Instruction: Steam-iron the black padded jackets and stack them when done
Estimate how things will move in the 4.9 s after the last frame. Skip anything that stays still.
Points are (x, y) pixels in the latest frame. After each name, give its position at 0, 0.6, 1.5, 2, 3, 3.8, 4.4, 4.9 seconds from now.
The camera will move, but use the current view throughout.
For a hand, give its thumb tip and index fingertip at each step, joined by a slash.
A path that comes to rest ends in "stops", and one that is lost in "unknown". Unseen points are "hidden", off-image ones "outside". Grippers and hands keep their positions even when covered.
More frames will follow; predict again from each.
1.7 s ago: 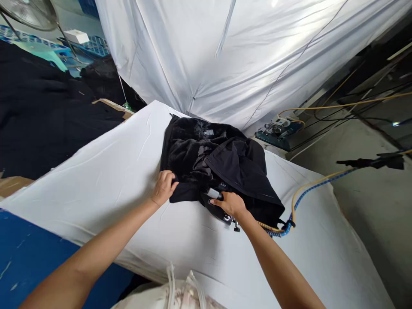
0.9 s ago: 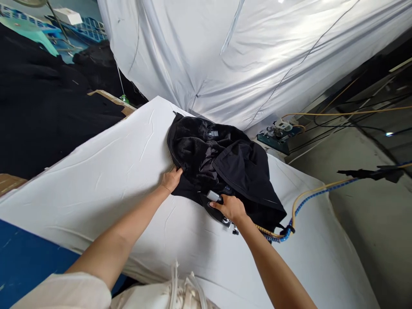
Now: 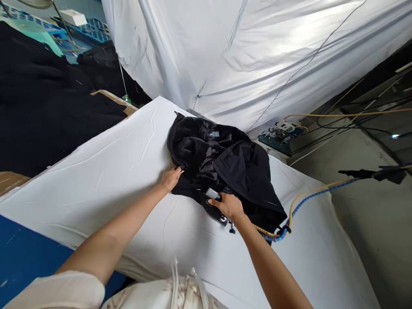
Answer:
black padded jacket: (223, 168) (221, 167) (218, 166) hidden hidden (213, 161) (211, 168) (211, 167)
steam iron with hose: (217, 208) (209, 204) (192, 201) (189, 187) (191, 203) (197, 195) (192, 215) (193, 219)
left hand: (182, 172)/(183, 167) (174, 185)/(181, 168) (182, 164)/(187, 162) unknown
right hand: (210, 199)/(219, 202) (201, 194)/(211, 197) (183, 188)/(196, 192) (179, 172)/(191, 178) (186, 193)/(196, 195) (191, 183)/(202, 186) (183, 207)/(194, 206) (184, 213)/(195, 209)

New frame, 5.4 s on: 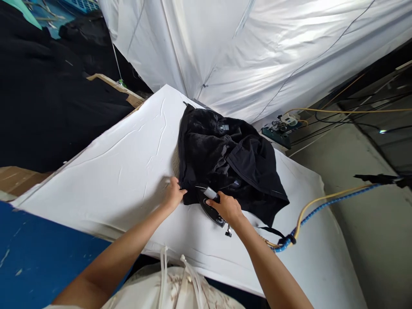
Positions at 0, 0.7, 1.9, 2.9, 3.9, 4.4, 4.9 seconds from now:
steam iron with hose: (215, 209) (202, 200) (214, 208) (241, 223) (224, 211) (209, 195) (243, 223)
left hand: (187, 189)/(181, 181) (175, 180)/(180, 173) (187, 171)/(181, 165) (191, 181)/(180, 169) (199, 175)/(202, 171) (198, 163)/(202, 161) (199, 165)/(200, 163)
right hand: (208, 200)/(216, 200) (192, 191)/(202, 190) (207, 200)/(215, 199) (234, 218)/(238, 212) (217, 203)/(223, 201) (199, 188)/(206, 185) (236, 216)/(240, 213)

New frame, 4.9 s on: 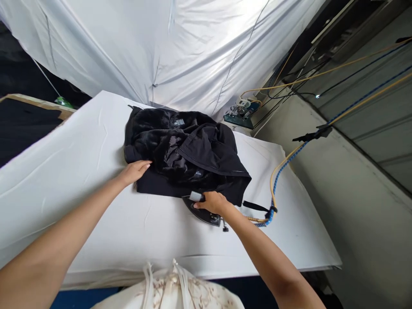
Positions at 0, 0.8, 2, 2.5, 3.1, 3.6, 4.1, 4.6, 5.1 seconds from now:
black padded jacket: (187, 154) (192, 162) stops
steam iron with hose: (205, 210) (278, 207) (253, 206) (254, 210) (263, 212) (258, 212) (254, 203) (256, 201) (269, 210)
left hand: (150, 165)/(153, 163) (231, 210)/(229, 211) (189, 198)/(194, 200) (181, 197)/(188, 199) (181, 199)/(188, 199) (214, 190)/(212, 183) (210, 184)/(204, 183) (208, 183)/(205, 186) (208, 184)/(205, 187)
right hand: (195, 206)/(203, 201) (258, 198)/(261, 200) (233, 204)/(236, 200) (233, 205)/(237, 201) (242, 199)/(249, 201) (240, 208)/(243, 203) (238, 202)/(241, 198) (238, 201)/(241, 197) (248, 202)/(251, 201)

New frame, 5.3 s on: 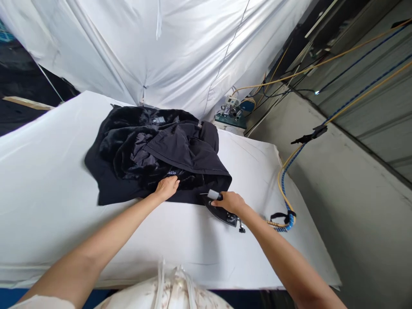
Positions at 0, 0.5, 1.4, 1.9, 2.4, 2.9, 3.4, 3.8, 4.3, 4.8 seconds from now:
black padded jacket: (160, 156) (159, 157) (164, 151) (162, 147) (151, 145) (154, 148) (150, 148) (145, 154) (140, 158) (128, 164)
steam iron with hose: (223, 209) (228, 212) (249, 201) stops
left hand: (178, 181)/(176, 185) (176, 181)/(174, 186) (174, 176)/(173, 178) (171, 168)/(169, 170) (163, 160)/(167, 161) (152, 159)/(158, 161) (140, 180)/(145, 177) (107, 167)/(86, 151) (89, 166)/(103, 167) (61, 144)/(73, 145)
right hand: (212, 202)/(219, 200) (216, 199)/(225, 200) (223, 169)/(221, 166) (209, 136)/(209, 136) (128, 128)/(122, 121) (202, 143)/(209, 142) unknown

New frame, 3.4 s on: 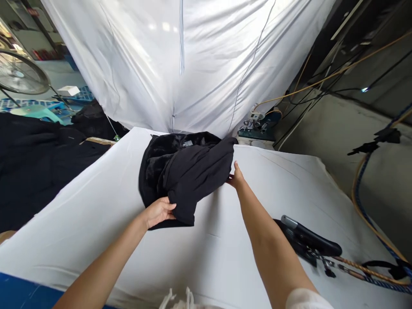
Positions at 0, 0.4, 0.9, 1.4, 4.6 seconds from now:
black padded jacket: (185, 174) (179, 179) (174, 182) (165, 188) (190, 197)
left hand: (178, 205)/(182, 202) (151, 193)/(136, 178) (137, 191)/(146, 192) (119, 173)/(126, 173) (173, 165)/(167, 155)

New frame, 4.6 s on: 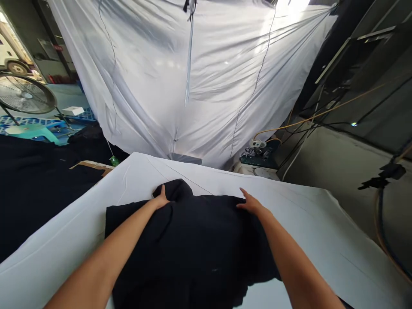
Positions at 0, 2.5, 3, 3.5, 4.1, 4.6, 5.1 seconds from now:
black padded jacket: (193, 245) (187, 230) (181, 244) (184, 239) (197, 245) (194, 242) (186, 258)
left hand: (173, 200)/(167, 187) (134, 194)/(130, 191) outside/(179, 269) (176, 295)/(179, 248) (118, 246)/(125, 234) (135, 219)/(134, 209) (96, 241)/(106, 229)
right hand: (237, 206)/(238, 192) (251, 213)/(249, 220) (248, 234)/(250, 230) (247, 237)/(245, 232) (263, 231)/(260, 231) (258, 238)/(255, 241) (271, 301)/(271, 292)

